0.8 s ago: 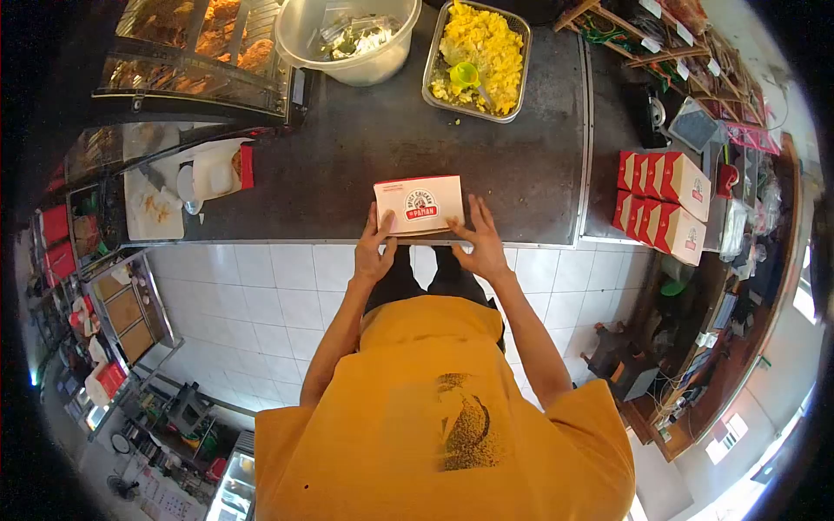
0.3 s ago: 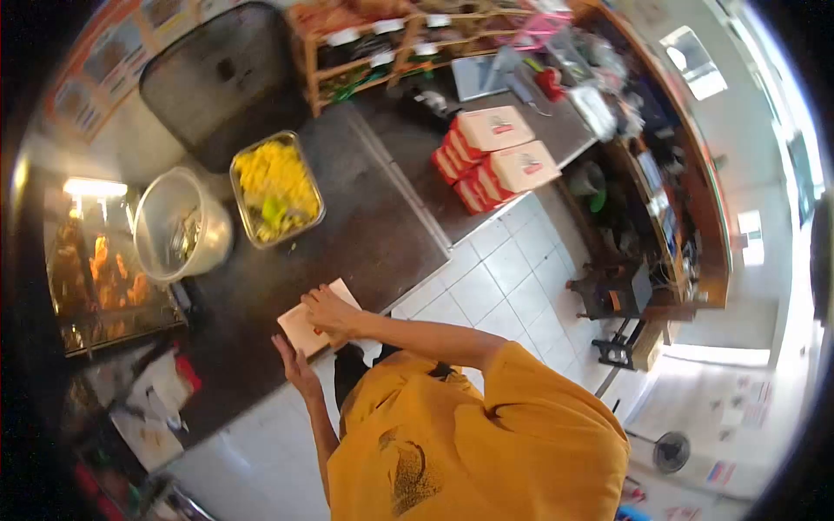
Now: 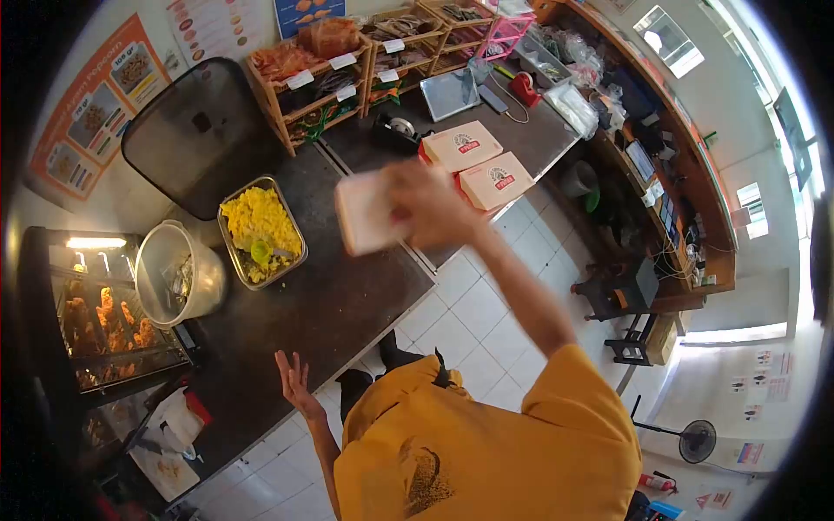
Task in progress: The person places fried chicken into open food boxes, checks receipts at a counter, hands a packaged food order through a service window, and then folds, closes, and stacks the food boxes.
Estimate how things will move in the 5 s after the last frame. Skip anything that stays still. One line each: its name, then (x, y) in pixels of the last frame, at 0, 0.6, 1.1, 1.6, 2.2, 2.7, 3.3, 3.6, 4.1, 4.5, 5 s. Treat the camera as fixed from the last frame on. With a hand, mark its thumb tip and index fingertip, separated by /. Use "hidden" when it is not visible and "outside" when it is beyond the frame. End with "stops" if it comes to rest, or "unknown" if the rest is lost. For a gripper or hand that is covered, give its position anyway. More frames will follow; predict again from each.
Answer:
red and white food box: (378, 211) (466, 147) (477, 145) stops
red and white food box: (180, 418) (180, 418) (180, 418) (192, 417) (264, 380) (264, 387) (268, 387) (271, 384) (264, 391) (264, 392) (269, 386)
left hand: (288, 372)/(275, 354) (284, 432)/(279, 422) (247, 468)/(244, 461) (226, 464)/(223, 461) (254, 401)/(235, 397) (246, 406)/(242, 403) (248, 406)/(249, 398) (249, 396)/(255, 396) (268, 405)/(241, 386) (266, 419)/(238, 385) (266, 411)/(248, 393)
right hand: (412, 236)/(399, 219) (485, 167)/(475, 150) (242, 429)/(241, 417) (211, 407)/(221, 402) (299, 354)/(291, 331) (291, 361)/(290, 356) (295, 362)/(295, 362) (281, 369)/(293, 369) (277, 400)/(256, 374) (291, 400)/(255, 379) (294, 392)/(277, 377)

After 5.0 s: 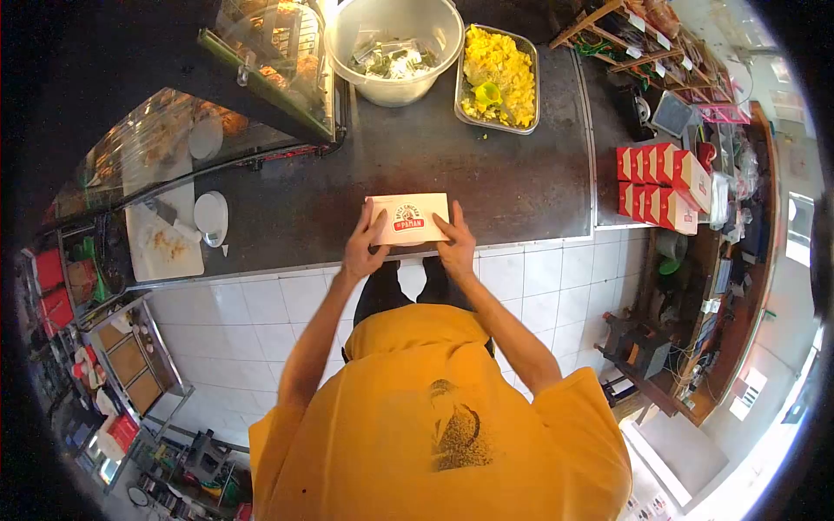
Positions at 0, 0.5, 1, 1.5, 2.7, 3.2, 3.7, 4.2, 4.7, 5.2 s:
red and white food box: (693, 180) (693, 180) (693, 180) (693, 180) (702, 183) (691, 172) (704, 179) (690, 168) stops
red and white food box: (409, 219) (414, 221) (407, 219) (432, 219) (684, 216) (685, 211) (688, 213) (680, 208) (679, 209) (672, 201)
left hand: (386, 243)/(384, 212) (379, 241)/(385, 224) (382, 244)/(384, 227) (405, 245)/(400, 223) (700, 170)/(692, 140) (677, 165)/(661, 148) (685, 172)/(682, 160) (661, 168)/(666, 165) (662, 161)/(660, 151) (570, 256)/(549, 245)
right hand: (435, 241)/(432, 215) (448, 254)/(445, 234) (417, 244)/(412, 226) (432, 247)/(433, 234) (697, 247)/(703, 249) (714, 204)/(711, 190) (681, 189)/(673, 181) (676, 203)/(669, 197) (667, 197)/(660, 194) (615, 209)/(604, 206)

